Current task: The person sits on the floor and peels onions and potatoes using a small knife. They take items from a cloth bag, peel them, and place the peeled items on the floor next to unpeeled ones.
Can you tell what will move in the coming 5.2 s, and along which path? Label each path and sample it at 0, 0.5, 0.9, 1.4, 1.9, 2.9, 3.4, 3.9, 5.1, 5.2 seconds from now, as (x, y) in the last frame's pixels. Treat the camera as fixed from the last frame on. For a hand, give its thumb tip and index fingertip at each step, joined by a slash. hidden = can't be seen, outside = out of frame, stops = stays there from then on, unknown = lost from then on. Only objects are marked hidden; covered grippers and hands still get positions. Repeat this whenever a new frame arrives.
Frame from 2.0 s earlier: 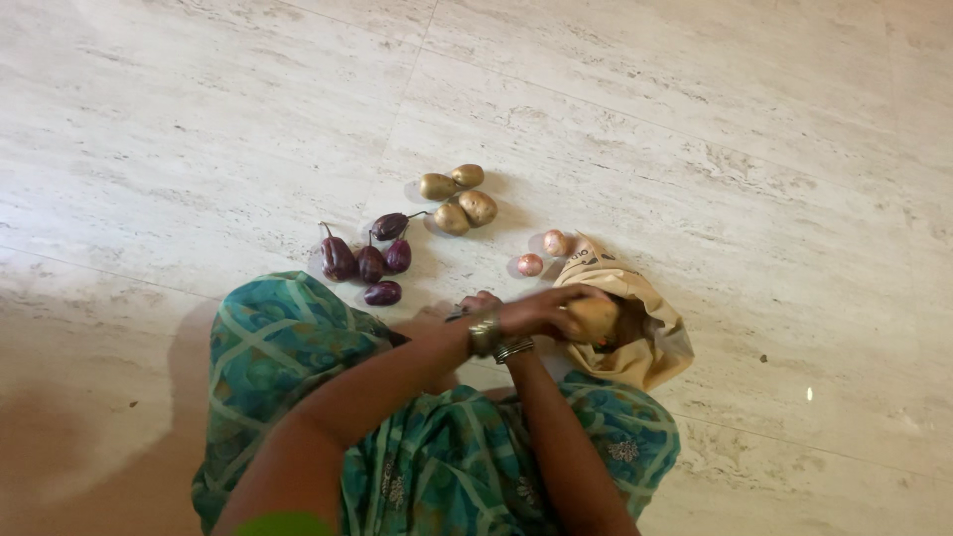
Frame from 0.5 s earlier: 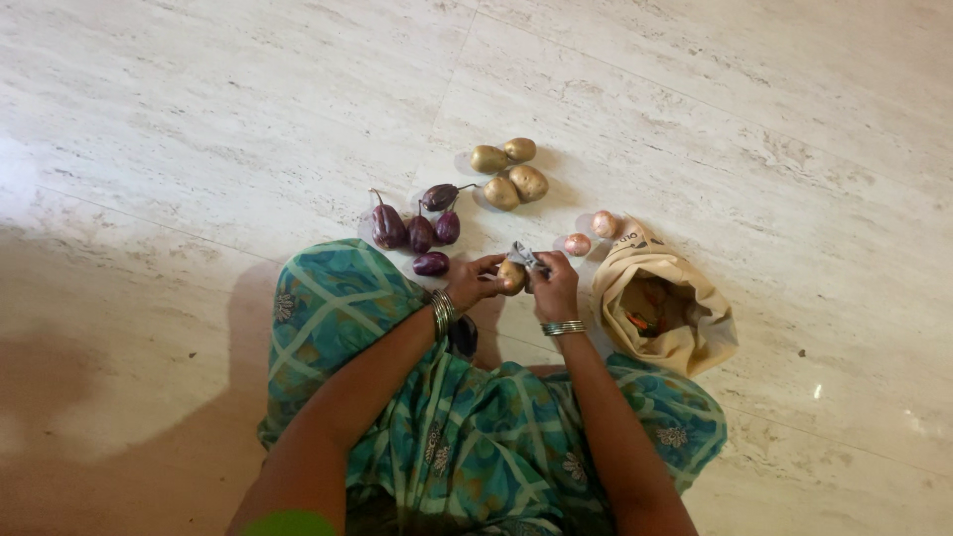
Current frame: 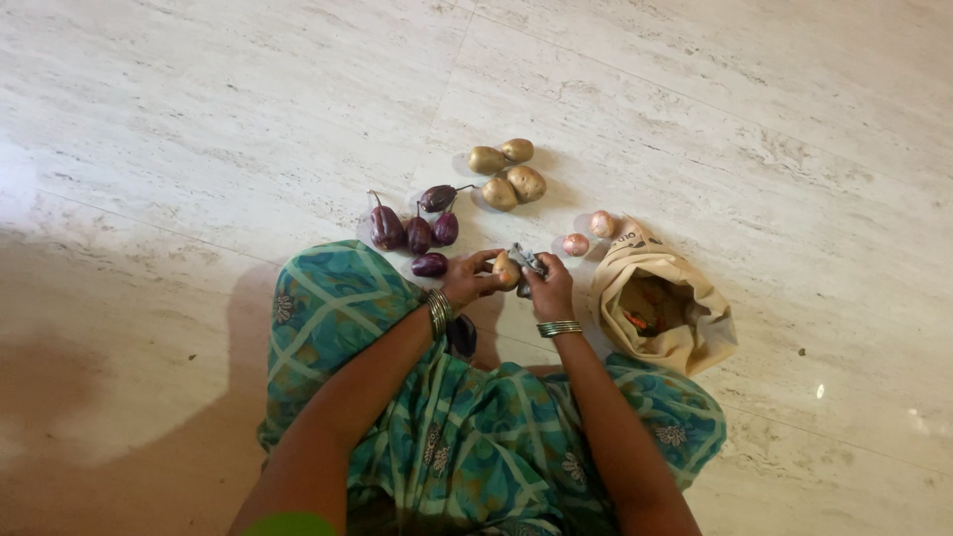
grey cloth: (526, 264) (522, 263) (496, 270) (495, 273) (497, 271) (521, 267) (519, 266) (529, 267) (507, 262) (497, 268)
oblong potato: (506, 271) (503, 275) (492, 284) (500, 266) (498, 263) (499, 271) (500, 268) (507, 270) (497, 260) (493, 277)
left hand: (502, 279)/(502, 254) (495, 265)/(502, 257) (488, 262)/(506, 268) (487, 250)/(501, 266) (483, 252)/(500, 261) (490, 256)/(503, 260) (491, 260)/(497, 261) (496, 264)/(506, 259) (496, 264)/(502, 256) (488, 260)/(503, 257)
right hand: (525, 269)/(531, 260) (521, 270)/(525, 261) (509, 283)/(506, 271) (500, 288)/(505, 273) (503, 285)/(506, 270) (516, 271)/(521, 262) (515, 273)/(522, 260) (524, 267)/(530, 256) (514, 278)/(519, 264) (510, 282)/(509, 268)

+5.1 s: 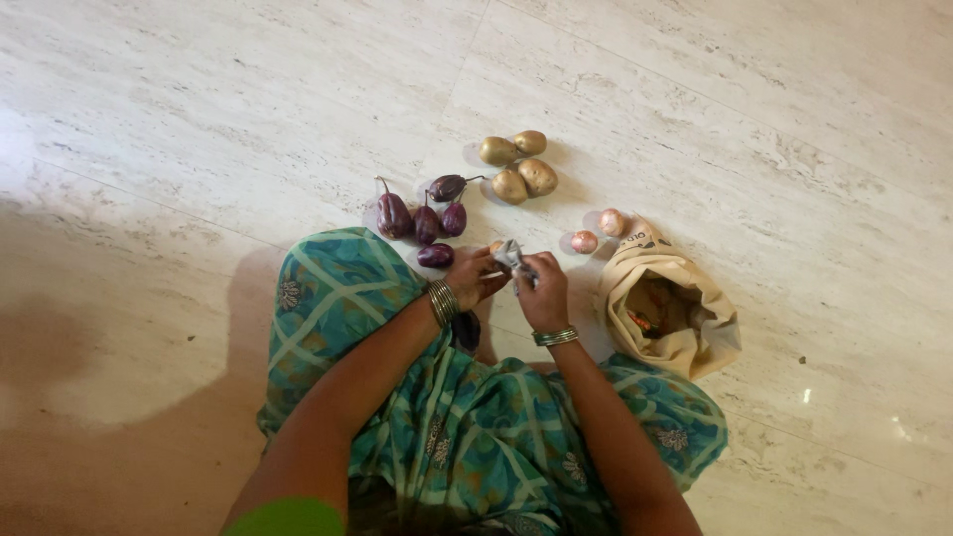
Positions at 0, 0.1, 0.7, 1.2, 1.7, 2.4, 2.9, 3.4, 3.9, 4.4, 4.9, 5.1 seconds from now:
grey cloth: (511, 258) (500, 264) (508, 262) (511, 262) (509, 279) (501, 283) (509, 283) (510, 275) (510, 266) (509, 261) (511, 262) (502, 268)
oblong potato: (499, 255) (494, 271) (499, 277) (501, 175) (521, 155) stops
large potato: hidden hidden hidden hidden hidden hidden hidden (585, 284) (504, 282) (501, 278) (504, 274) (507, 261)
left hand: (498, 259)/(504, 250) (490, 255)/(505, 252) (491, 253)/(508, 265) (511, 189)/(504, 162) (530, 181)/(547, 144) (681, 323)/(685, 310) (673, 331)/(676, 309) (587, 274)/(593, 267) (499, 258)/(514, 268) (499, 259)/(510, 265) (491, 253)/(511, 261) (491, 254)/(510, 263)
right hand: (517, 275)/(522, 261) (513, 278)/(512, 264) (523, 275)/(519, 261) (523, 270)/(522, 260) (518, 284)/(512, 278) (515, 294)/(502, 278) (525, 291)/(512, 277) (536, 273)/(536, 262) (525, 280)/(519, 262) (523, 278)/(521, 263) (522, 275)/(522, 262) (519, 282)/(512, 269)

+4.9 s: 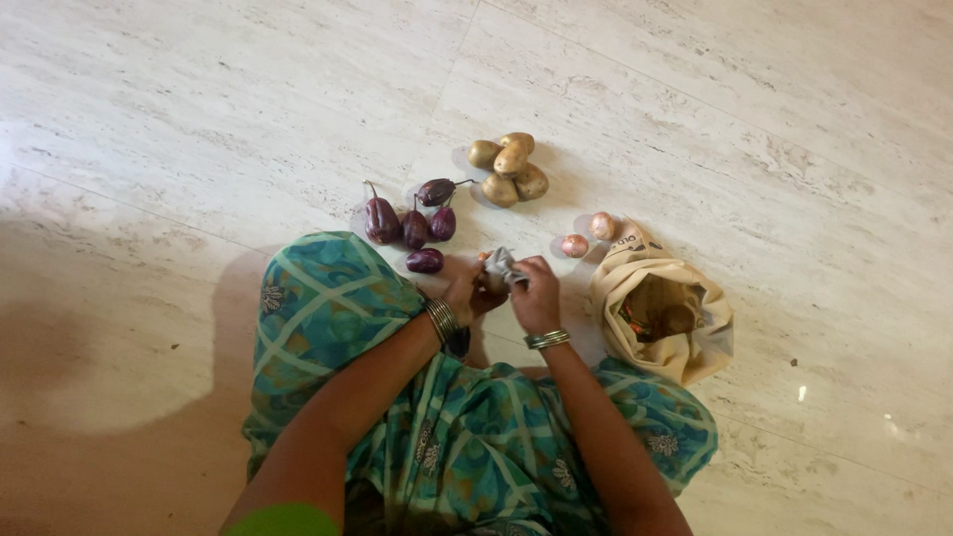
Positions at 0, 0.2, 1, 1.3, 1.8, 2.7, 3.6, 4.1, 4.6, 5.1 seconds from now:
grey cloth: (502, 266) (492, 273) (512, 262) (490, 277) (495, 266) (519, 261) (522, 265) (507, 261) (506, 263) (495, 266)
right hand: (513, 280)/(513, 267) (509, 286)/(502, 274) (518, 276)/(514, 263) (507, 289)/(496, 276) (501, 284)/(500, 271) (516, 270)/(521, 258) (520, 269)/(523, 260) (513, 274)/(512, 262) (514, 276)/(513, 264) (506, 283)/(504, 271)

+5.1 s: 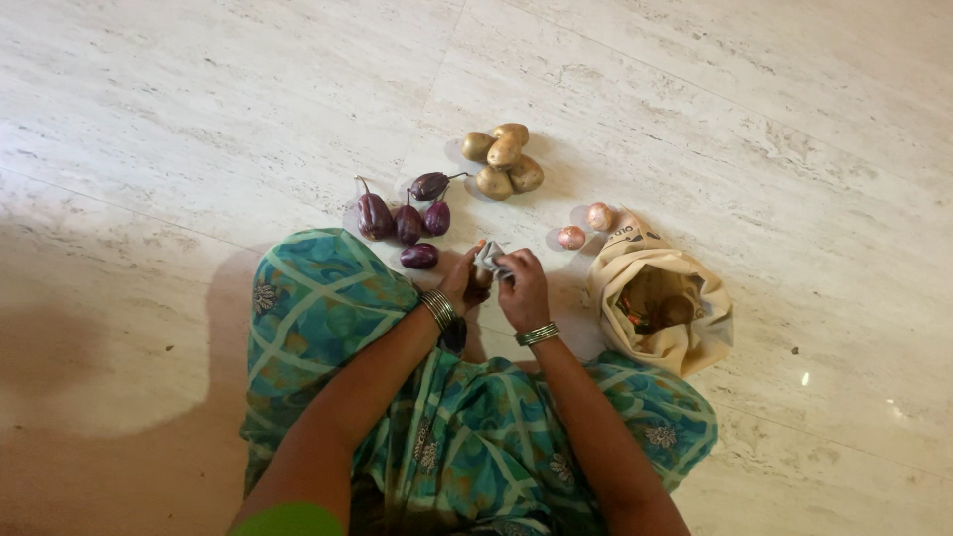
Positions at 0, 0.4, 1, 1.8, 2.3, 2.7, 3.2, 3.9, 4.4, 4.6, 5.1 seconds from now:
grey cloth: (491, 259) (486, 265) (478, 273) (485, 297) (485, 304) (479, 311) (483, 302) (498, 268) (484, 277) (514, 263) (497, 268)
large potato: (482, 274) (482, 280) (481, 257) (439, 152) stops
brown potato: (676, 308) (676, 308) (676, 308) (676, 308) (677, 311) (678, 314) (680, 318) (493, 282) (493, 263) (495, 271) (488, 276)
left hand: (479, 244)/(492, 260) (476, 247)/(494, 264) (463, 232)/(490, 250) (453, 169)/(431, 128) (674, 326)/(690, 333) (671, 334)/(682, 324) (675, 346)/(702, 301) (509, 300)/(492, 266) (506, 293)/(495, 242) (500, 299)/(496, 248) (504, 295)/(495, 251)
right hand: (502, 276)/(500, 264) (499, 281)/(495, 267) (492, 289)/(484, 279) (497, 304)/(486, 299) (487, 316)/(482, 298) (492, 317)/(480, 305) (491, 304)/(482, 288) (507, 278)/(509, 265) (497, 288)/(492, 276) (513, 272)/(516, 263) (504, 279)/(501, 267)

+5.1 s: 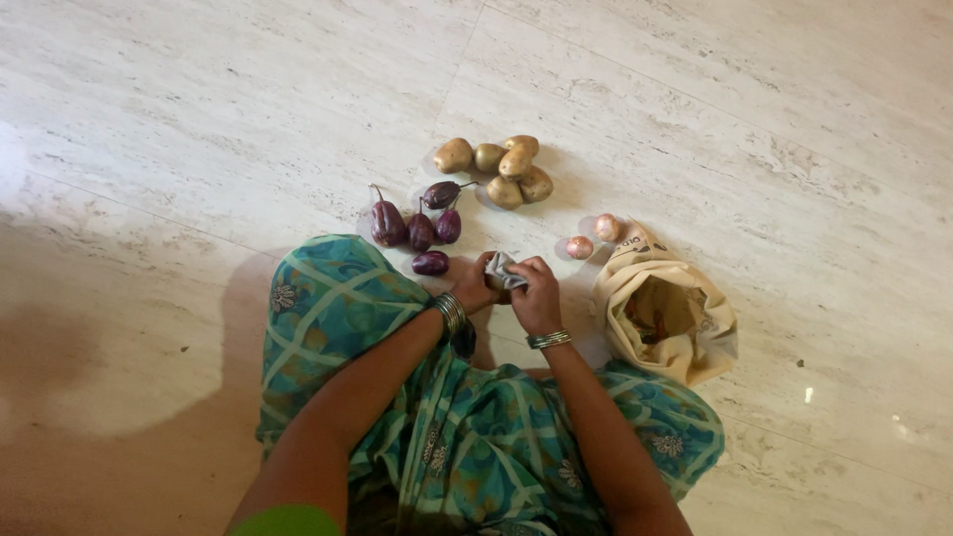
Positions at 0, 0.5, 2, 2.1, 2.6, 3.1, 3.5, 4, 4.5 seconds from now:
grey cloth: (505, 271) (503, 273) (489, 281) (485, 289) (540, 264) (547, 258) (492, 274) stops
brown potato: (496, 280) (495, 282) (495, 261) (491, 262) (488, 266) (502, 271) (500, 260) (495, 260) (497, 267)
left hand: (511, 299)/(503, 255) (513, 298)/(505, 255) (467, 230)/(508, 249) (461, 229)/(502, 247) (472, 231)/(499, 249) (493, 252)/(509, 251) (484, 251)/(503, 258) (482, 254)/(494, 268) (489, 270)/(497, 259)
right hand: (512, 282)/(509, 270) (511, 284)/(510, 272) (504, 294)/(491, 280) (503, 298)/(487, 286) (553, 258)/(548, 249) (544, 264)/(549, 249) (512, 286)/(503, 269) stops

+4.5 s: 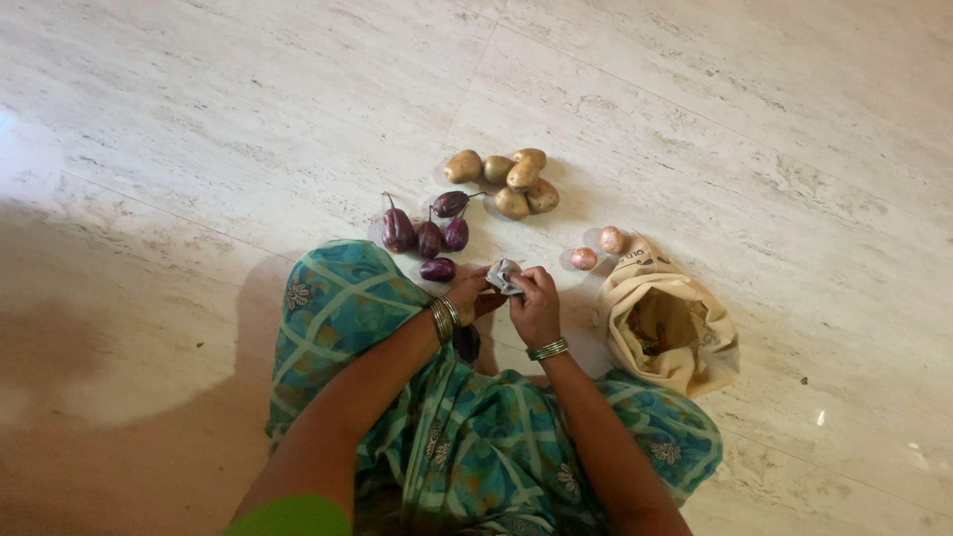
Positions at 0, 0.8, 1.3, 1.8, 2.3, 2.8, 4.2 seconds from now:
grey cloth: (503, 277) (492, 284) (537, 269) (527, 271) (532, 268) (521, 269) (512, 299)
brown potato: (503, 274) (495, 278) (495, 287) (503, 290) (509, 282) (497, 279) (553, 178)
left hand: (495, 276)/(503, 266) (487, 260)/(499, 277) (491, 267)/(505, 279) (498, 275)/(509, 284) (499, 274)/(510, 270) (486, 258)/(501, 273) (565, 193)/(571, 174)
right hand: (516, 291)/(515, 275) (503, 297)/(505, 285) (533, 274)/(541, 265) (524, 277)/(527, 271) (527, 271)/(530, 264) (517, 273)/(522, 264) (516, 303)/(510, 294)

